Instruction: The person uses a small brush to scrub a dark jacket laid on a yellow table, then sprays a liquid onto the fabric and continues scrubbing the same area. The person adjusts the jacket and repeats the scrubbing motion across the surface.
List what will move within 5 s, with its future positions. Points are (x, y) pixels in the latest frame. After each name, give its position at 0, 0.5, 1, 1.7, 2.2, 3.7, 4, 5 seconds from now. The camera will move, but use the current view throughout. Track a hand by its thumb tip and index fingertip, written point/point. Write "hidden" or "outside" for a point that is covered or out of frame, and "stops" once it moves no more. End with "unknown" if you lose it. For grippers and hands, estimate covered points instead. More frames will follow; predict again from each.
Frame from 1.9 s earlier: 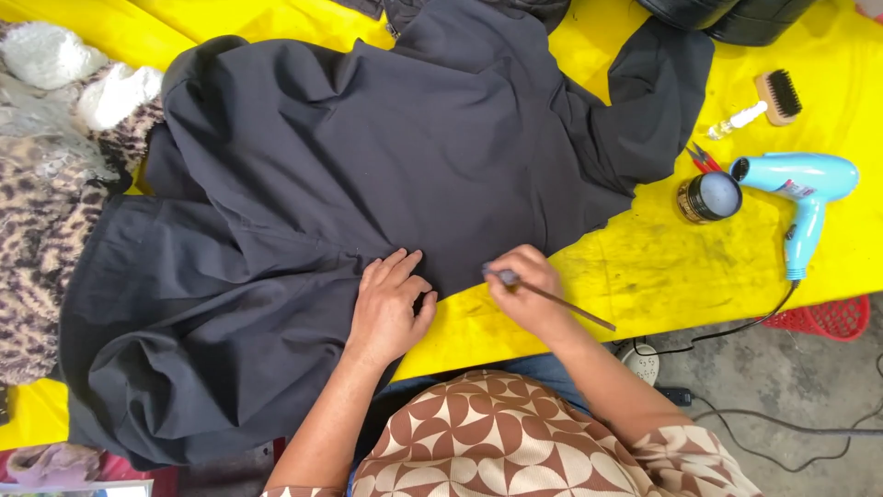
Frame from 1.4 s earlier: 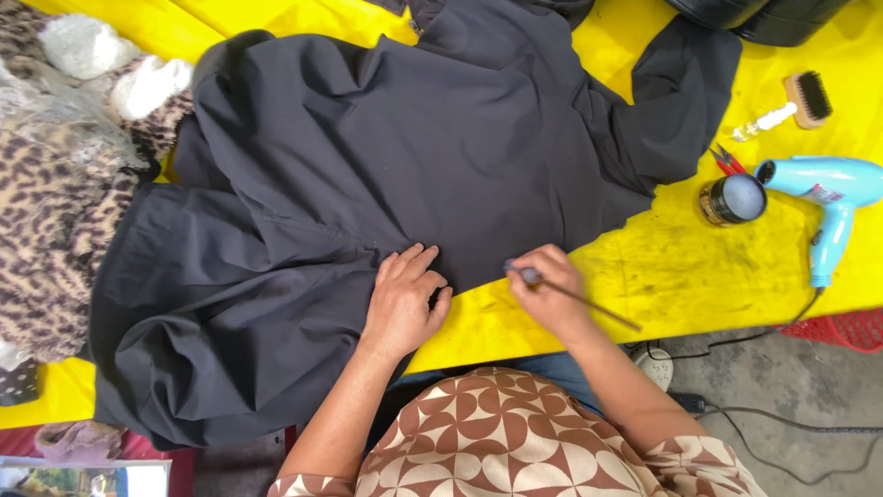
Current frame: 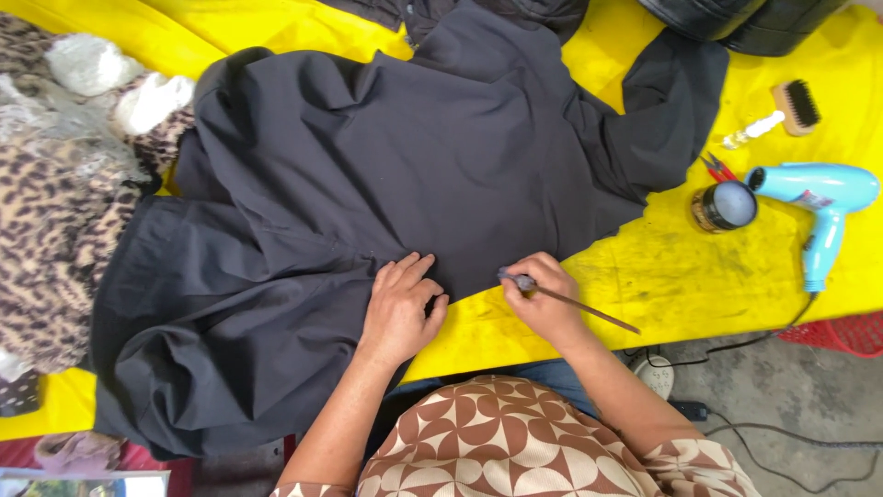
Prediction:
thin long-handled brush with blue-grey tip: (567, 301) (531, 309) (505, 297) (500, 292) (492, 286) (498, 286) (521, 275) (531, 300)
right hand: (504, 279)/(510, 275) (471, 293)/(475, 285) (451, 286)/(453, 277) (452, 286)/(453, 276) (454, 280)/(454, 268) (455, 277)/(456, 267) (477, 267)/(478, 257) (475, 288)/(478, 278)

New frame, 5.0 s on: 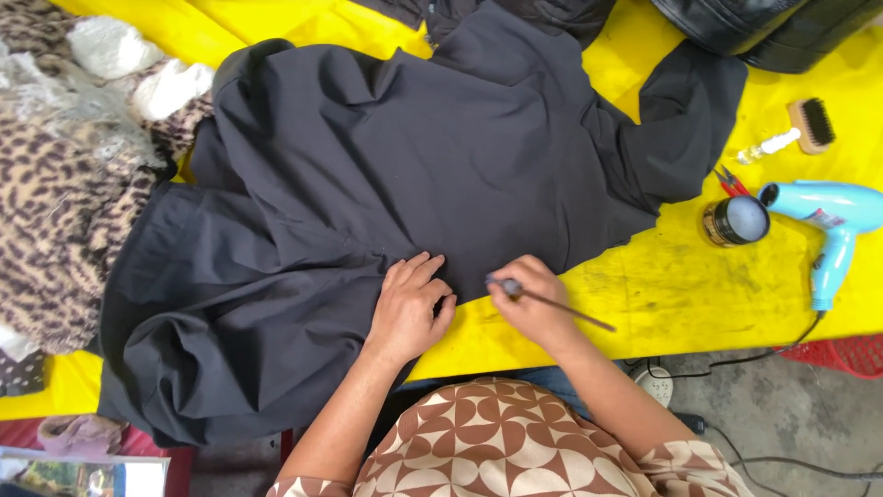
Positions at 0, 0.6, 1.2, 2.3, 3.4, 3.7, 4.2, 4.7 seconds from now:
thin long-handled brush with blue-grey tip: (549, 302) (547, 303) (537, 307) (499, 314) (594, 275) (521, 300) (522, 289) (579, 278)
right hand: (493, 288)/(496, 278) (493, 286)/(499, 280) (493, 288)/(496, 283) (459, 302)/(462, 296) (522, 264)/(528, 258) (463, 283)/(466, 274) (471, 280)/(471, 267) (522, 263)/(524, 254)

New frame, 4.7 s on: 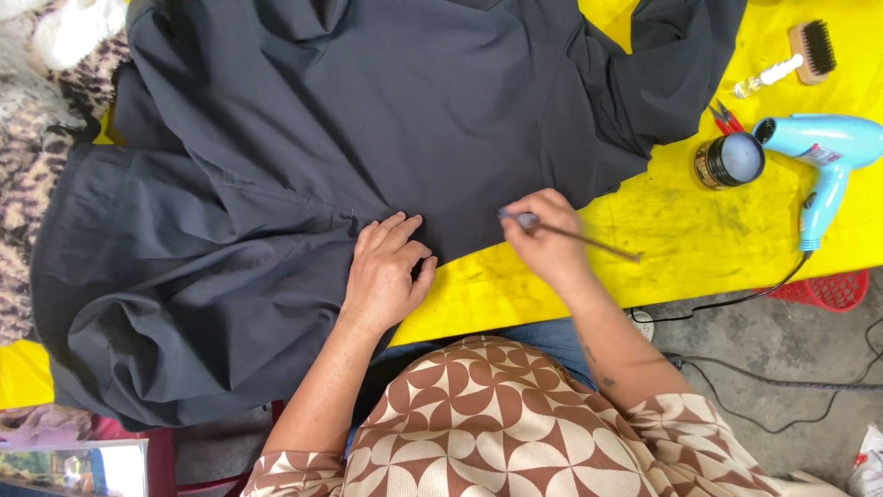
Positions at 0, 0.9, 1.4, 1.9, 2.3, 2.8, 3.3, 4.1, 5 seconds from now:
thin long-handled brush with blue-grey tip: (568, 235) (609, 248) (563, 249) (505, 240) (559, 223) (471, 249) (456, 247) (499, 286) (459, 248)
left hand: (430, 260)/(426, 255) (408, 285)/(414, 269) (416, 289)/(413, 284) (442, 264)/(419, 205) (443, 265)/(417, 199) (430, 287)/(392, 211) (431, 291)/(393, 210) stops
right hand: (508, 221)/(509, 211) (532, 210)/(537, 207) (491, 222)/(494, 216) (435, 232)/(439, 223) (495, 207)/(497, 201) (412, 251)/(410, 241) (403, 247)/(402, 239) (437, 280)/(435, 276) (407, 245)/(406, 238)

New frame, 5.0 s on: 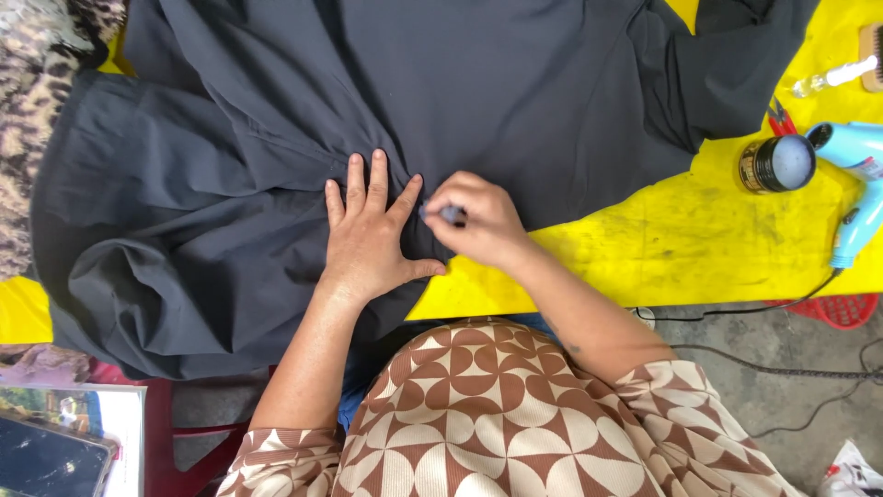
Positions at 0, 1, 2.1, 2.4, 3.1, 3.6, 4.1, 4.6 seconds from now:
thin long-handled brush with blue-grey tip: (483, 228) (541, 231) outside (868, 146) (881, 150) (711, 162) (580, 200) (536, 253)
right hand: (427, 218)/(428, 211) (453, 245)/(453, 241) (803, 152)/(813, 152) (793, 151)/(807, 148) (798, 149)/(808, 149) (655, 158)/(639, 150) (492, 217)/(489, 201) (469, 260)/(468, 256)

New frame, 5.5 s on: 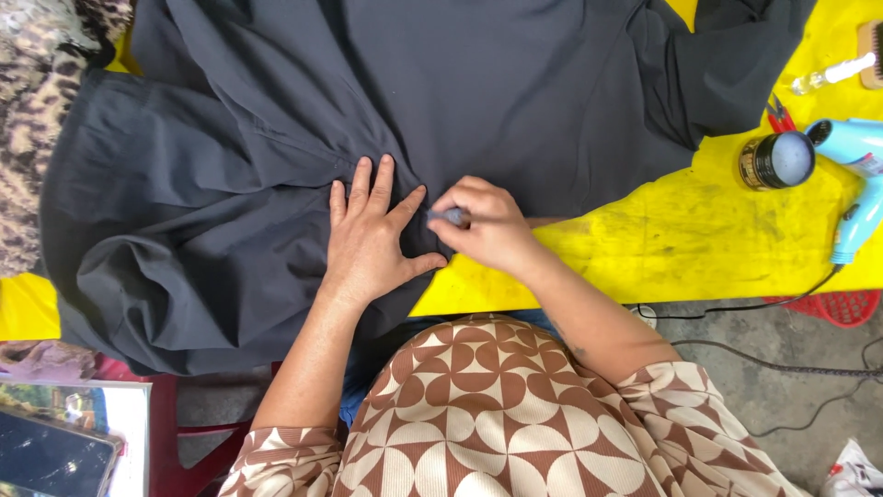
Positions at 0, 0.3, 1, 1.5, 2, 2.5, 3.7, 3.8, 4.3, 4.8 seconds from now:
dark jacket: (402, 120) (402, 120) (402, 120) (402, 120) (402, 120) (402, 120) (402, 120) (402, 120) (424, 129) (432, 101)
thin long-handled brush with blue-grey tip: (497, 220) (549, 217) (576, 226) (579, 225) (558, 231) (664, 246) (617, 225) (610, 219) (600, 204) (709, 111)
left hand: (443, 266)/(421, 192) (445, 264)/(423, 190) (443, 263)/(421, 192) (444, 257)/(423, 196) (441, 248)/(421, 198) (442, 313)/(420, 254) (427, 226)/(418, 202) (421, 223)/(403, 193) (397, 207)/(394, 201) (315, 104)/(328, 108)
right hand: (435, 223)/(435, 211) (464, 246)/(465, 233) (485, 215)/(488, 203) (509, 208)/(513, 198) (489, 211)/(496, 199) (657, 216)/(608, 202) (588, 204)/(594, 194) (580, 200)/(593, 185) (583, 181)/(588, 175) (681, 83)/(686, 77)

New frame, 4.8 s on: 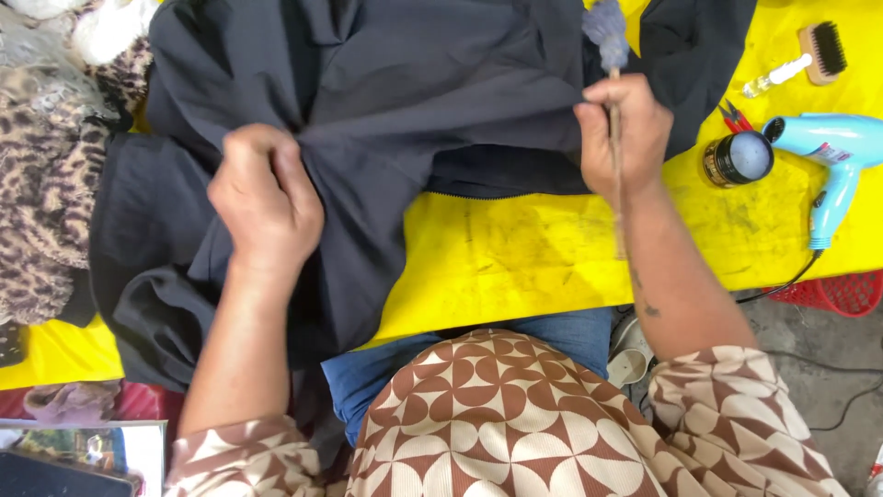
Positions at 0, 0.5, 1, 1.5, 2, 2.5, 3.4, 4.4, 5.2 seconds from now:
dark jacket: (379, 138) (374, 135) (304, 117) (346, 140) (330, 133) (329, 168) (344, 138) (377, 167) (373, 158)
thin long-handled brush with blue-grey tip: (614, 124) (646, 151) (721, 114) (577, 165) (643, 139) (534, 103) (558, 197) hidden (614, 89)
left hand: (273, 149)/(284, 151) (289, 190)/(267, 170) unknown
right hand: (585, 104)/(592, 98) (575, 144)/(597, 121) (639, 51)/(661, 80) (533, 187)/(548, 138) (624, 134)/(612, 122) (497, 106)/(506, 87) (517, 218)/(536, 180) (802, 46)/(820, 39) (529, 170)/(532, 116)

